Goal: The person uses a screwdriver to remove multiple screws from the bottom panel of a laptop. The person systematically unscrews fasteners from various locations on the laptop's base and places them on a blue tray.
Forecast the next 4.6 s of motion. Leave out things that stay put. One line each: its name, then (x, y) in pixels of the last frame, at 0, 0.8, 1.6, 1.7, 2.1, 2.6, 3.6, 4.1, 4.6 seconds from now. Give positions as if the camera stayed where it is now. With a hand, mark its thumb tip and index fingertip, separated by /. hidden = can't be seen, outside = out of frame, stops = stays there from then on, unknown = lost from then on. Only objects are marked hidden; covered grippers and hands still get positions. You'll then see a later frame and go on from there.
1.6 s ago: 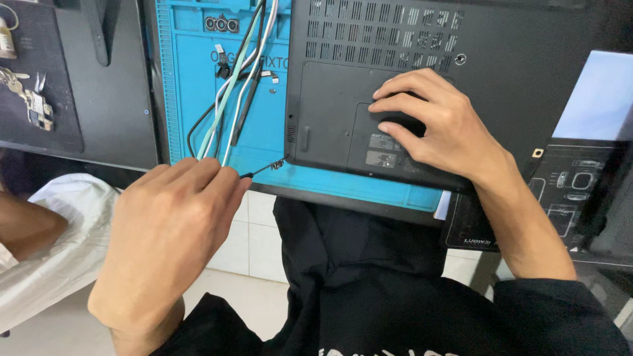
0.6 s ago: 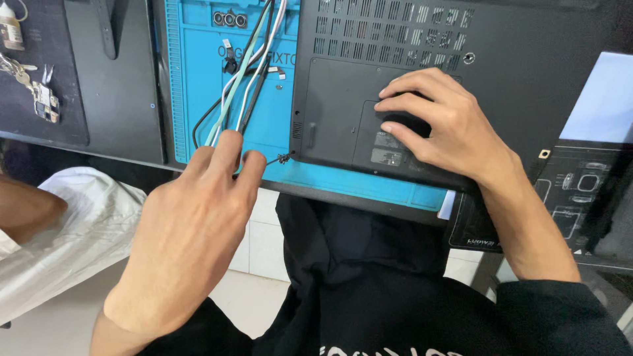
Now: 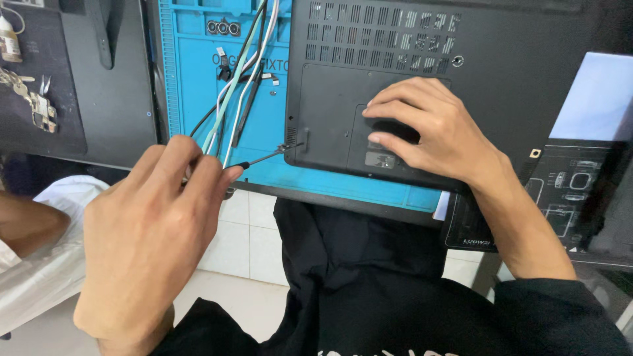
black-handled screwdriver: (244, 165) (303, 149) (306, 149) (307, 150) (312, 148) (306, 148) (312, 146) (315, 148) (320, 148)
left hand: (235, 175)/(200, 187) (287, 156)/(268, 152) (292, 157)/(275, 151) (294, 158)/(277, 152) (300, 158)/(281, 150) (292, 156)/(275, 149) (301, 158)/(281, 146) (302, 160)/(286, 147) (313, 161)/(294, 148)
right hand: (373, 139)/(370, 114) (372, 147)/(383, 133) (372, 142)/(378, 131) (371, 142)/(377, 130) (373, 143)/(376, 130) (374, 140)/(379, 129) (373, 147)/(371, 137) (373, 150)/(370, 144) (372, 151)/(376, 145)

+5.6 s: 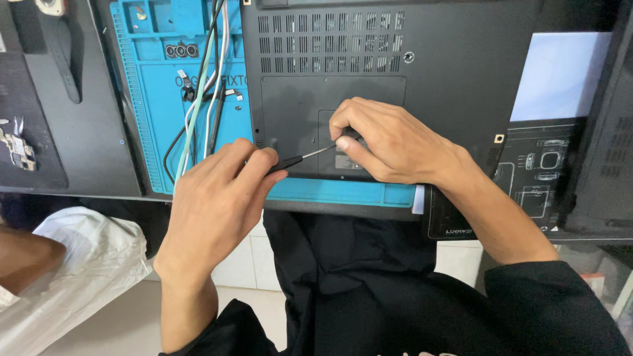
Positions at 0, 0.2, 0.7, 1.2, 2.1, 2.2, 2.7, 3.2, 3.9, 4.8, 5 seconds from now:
black-handled screwdriver: (292, 161) (286, 157) (249, 149) (250, 159) (258, 168) (249, 177) (196, 203) (210, 199) (228, 194) (233, 189) (225, 196)
left hand: (285, 173)/(267, 164) (279, 171)/(262, 162) (237, 163)/(221, 155) (234, 174)/(217, 163) (248, 181)/(227, 171) (238, 192)/(220, 182) (189, 220)/(161, 229) (209, 215)/(182, 228) (199, 236)/(203, 215) (198, 232)/(205, 208) (216, 216)/(194, 217)
right hand: (341, 142)/(345, 137) (340, 133)/(340, 123) (347, 119)/(338, 108) (355, 120)/(358, 107) (349, 137)/(352, 116) (345, 158)/(339, 104) (338, 156)/(322, 121) stops

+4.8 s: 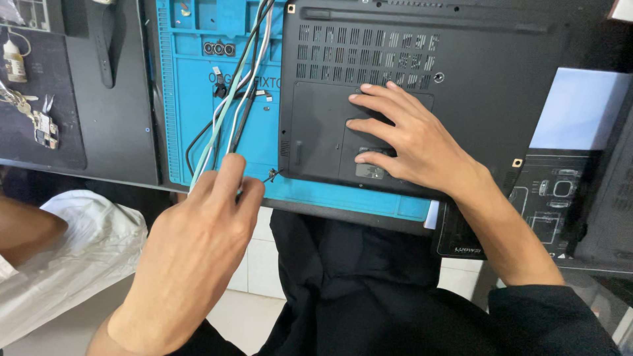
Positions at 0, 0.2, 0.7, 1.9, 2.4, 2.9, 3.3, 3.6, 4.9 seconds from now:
black-handled screwdriver: (263, 182) (255, 187) (260, 187) (264, 187) (266, 183) (253, 190) stops
left hand: (225, 219)/(236, 196) (244, 205)/(224, 204) (227, 225)/(230, 209) (231, 227)/(233, 212) (227, 223)/(236, 204) (252, 207)/(222, 205) (247, 209)/(226, 208) (225, 227)/(226, 213) (231, 218)/(231, 208)

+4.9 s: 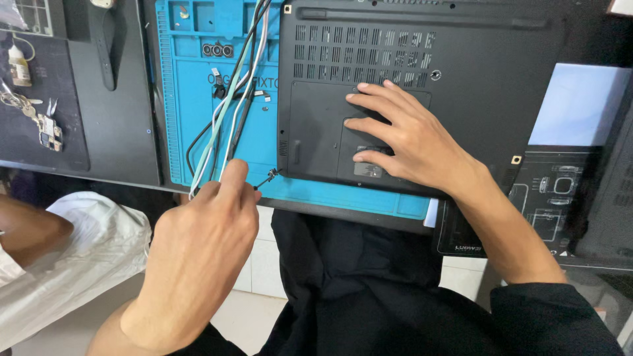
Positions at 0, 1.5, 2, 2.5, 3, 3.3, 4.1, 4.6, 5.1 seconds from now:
black-handled screwdriver: (256, 187) (264, 181) (266, 180) (258, 184) (260, 184) (254, 186) (262, 184) (272, 179) (265, 183)
left hand: (230, 214)/(230, 204) (232, 218)/(233, 206) (227, 219)/(230, 205) (247, 204)/(226, 203) (231, 218)/(226, 216) (254, 203)/(219, 210) (223, 219)/(223, 214) (236, 215)/(238, 202) (227, 216)/(229, 209)

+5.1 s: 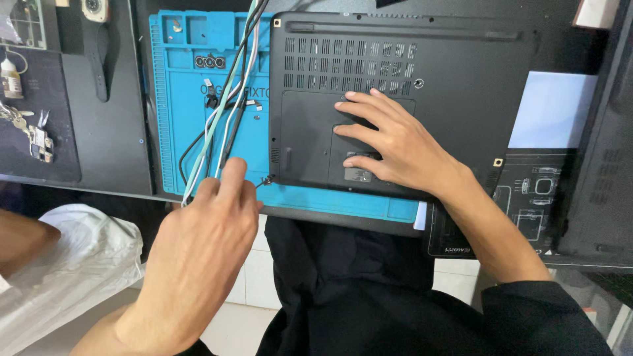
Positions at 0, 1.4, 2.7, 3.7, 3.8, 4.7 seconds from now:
black-handled screwdriver: (257, 187) (244, 183) (276, 178) (277, 173) (277, 172) (290, 177)
left hand: (220, 220)/(222, 213) (233, 205)/(218, 199) (268, 188)/(252, 178) (261, 189)/(250, 171) (261, 186)/(250, 168) (281, 190)/(266, 179)
right hand: (350, 169)/(339, 132) (347, 169)/(337, 132) (376, 136)/(370, 136) (366, 149)/(364, 140) (366, 148)/(363, 139) (360, 156)/(355, 149)

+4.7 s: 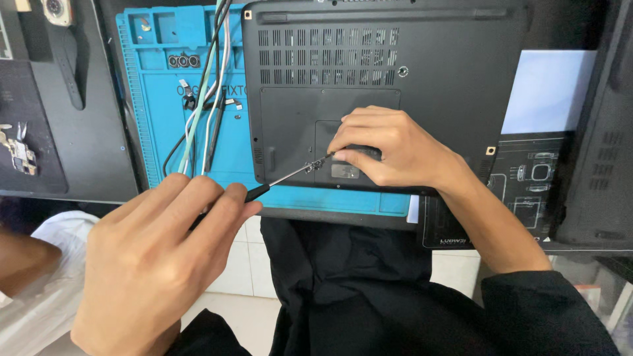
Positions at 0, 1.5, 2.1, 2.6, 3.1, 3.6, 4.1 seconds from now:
black-handled screwdriver: (260, 191) hidden (517, 157) (241, 73) (227, 73) (212, 48) (222, 41)
black laptop: (381, 94) (381, 94) (381, 94) (371, 85) (364, 84) (357, 72) (358, 60)
left hand: (252, 205)/(233, 196) (489, 201)/(489, 192) (464, 172)/(474, 169) (228, 74)/(234, 46) (216, 78)/(238, 94) (202, 57)/(221, 82) (212, 54)/(227, 43)

